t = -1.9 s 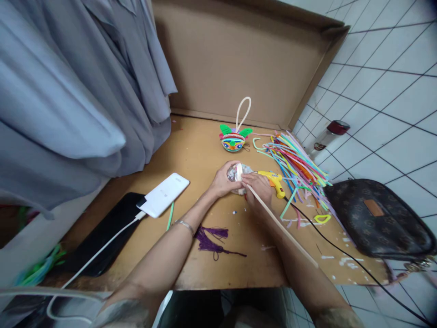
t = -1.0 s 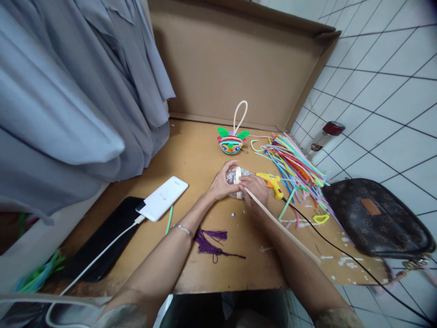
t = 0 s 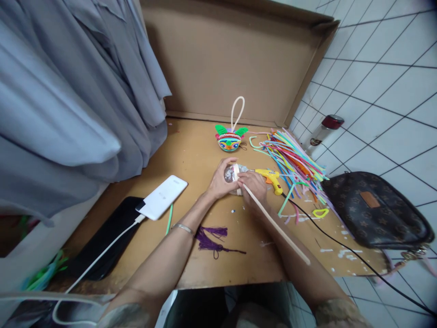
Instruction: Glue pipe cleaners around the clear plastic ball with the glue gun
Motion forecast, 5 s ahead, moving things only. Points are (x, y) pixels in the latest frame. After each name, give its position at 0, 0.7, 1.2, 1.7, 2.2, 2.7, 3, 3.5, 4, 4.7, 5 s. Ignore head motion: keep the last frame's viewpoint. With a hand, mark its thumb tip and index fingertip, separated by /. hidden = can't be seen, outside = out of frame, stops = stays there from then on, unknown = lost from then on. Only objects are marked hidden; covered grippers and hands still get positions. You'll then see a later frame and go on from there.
clear plastic ball: (236, 177) (236, 178) (238, 180) (238, 180) (236, 182) (239, 182) stops
cream pipe cleaner: (272, 220) (275, 217) (274, 215) (260, 222) (250, 184) (242, 190) (249, 177) (230, 168) (227, 168) (235, 168) (239, 169)
yellow glue gun: (271, 178) (271, 178) (271, 178) (271, 178) (265, 175) (270, 175) (271, 171) (269, 165) (264, 166) stops
left hand: (241, 182)/(237, 162) (243, 182)/(240, 169) (244, 197)/(241, 170) (244, 190)/(241, 170) (243, 191)/(233, 170) (245, 190)/(235, 169) stops
right hand: (240, 183)/(235, 182) (241, 183)/(235, 181) (243, 182)/(238, 182) (242, 181)/(238, 177) (263, 176)/(263, 170) (266, 179)/(278, 180) (271, 177)/(278, 179) (267, 174)/(274, 169) (262, 175)/(271, 168) (263, 176)/(266, 174) (263, 175)/(266, 173)

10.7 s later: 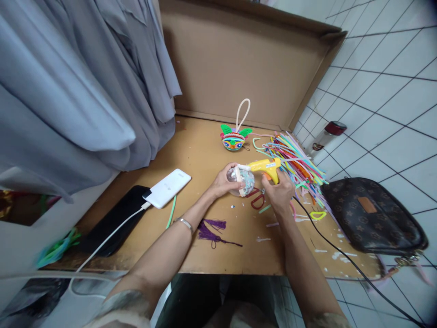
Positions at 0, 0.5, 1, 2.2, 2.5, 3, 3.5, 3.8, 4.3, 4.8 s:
cream pipe cleaner: (242, 168) (241, 166) (242, 162) (241, 164) (240, 163) (243, 166) (242, 166) (243, 164) (248, 167) (271, 170)
yellow glue gun: (267, 166) (267, 167) (266, 165) (268, 166) (267, 167) (267, 166) (268, 166) (274, 168) (267, 173) (270, 178)
right hand: (266, 175)/(269, 173) (267, 175)/(270, 174) (265, 174)/(269, 174) (267, 175)/(269, 176) (267, 176)/(270, 176) (265, 174)/(269, 173) (266, 175)/(268, 175) (270, 175)/(274, 177) (270, 174)/(277, 171) (246, 170)/(241, 171)

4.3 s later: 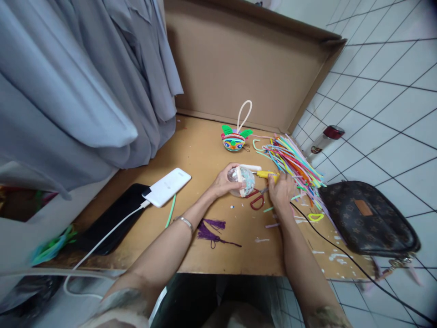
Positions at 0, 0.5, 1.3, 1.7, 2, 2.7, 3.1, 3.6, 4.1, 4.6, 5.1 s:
clear plastic ball: (241, 181) (239, 181) (240, 180) (240, 179) (239, 179) (240, 178) (240, 178) (241, 178) (242, 180) (239, 175) (235, 170)
cream pipe cleaner: (249, 168) (271, 172) (261, 192) (261, 193) (261, 193) (264, 199) (266, 201) (267, 202) (265, 195) (219, 140) (206, 136)
left hand: (245, 186)/(241, 168) (245, 186)/(242, 169) (243, 187)/(242, 169) (242, 186)/(242, 169) (242, 186)/(242, 169) (243, 185)/(242, 168) (244, 182)/(243, 165) (246, 182)/(245, 168) (248, 194)/(247, 170) (243, 181)/(235, 164) (229, 163)/(230, 159)
right hand: (269, 175)/(276, 173) (247, 170)/(242, 171) (246, 181)/(241, 182) (245, 183)/(240, 182) (244, 182)/(240, 183) (244, 182)/(239, 182) (245, 182)/(241, 182) (245, 181)/(241, 181) (246, 179)/(243, 180) (251, 178)/(251, 169) (241, 181)/(247, 166)

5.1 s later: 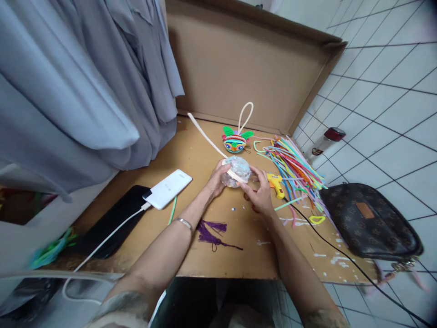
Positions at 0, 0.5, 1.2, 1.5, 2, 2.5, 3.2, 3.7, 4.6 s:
clear plastic ball: (236, 171) (233, 169) (234, 170) (235, 171) (238, 172) (238, 173) (240, 176) stops
cream pipe cleaner: (207, 138) (199, 145) (204, 148) (207, 146) (207, 142) (232, 158) (252, 166) (251, 164) (255, 170)
yellow glue gun: (274, 182) (274, 182) (274, 182) (274, 182) (274, 182) (271, 179) (276, 166) (268, 168) (268, 167)
left hand: (230, 165)/(231, 161) (222, 157)/(232, 160) (224, 157)/(236, 162) (225, 158)/(236, 165) (230, 160)/(235, 164) (243, 177)/(233, 162) (245, 182)/(238, 164) stops
right hand: (242, 183)/(248, 167) (245, 180)/(245, 183) (247, 178)/(245, 184) (247, 179)/(246, 187) (245, 180)/(247, 187) (267, 181)/(281, 181) (272, 173)/(281, 170) (265, 174)/(273, 169) (266, 175)/(272, 170)

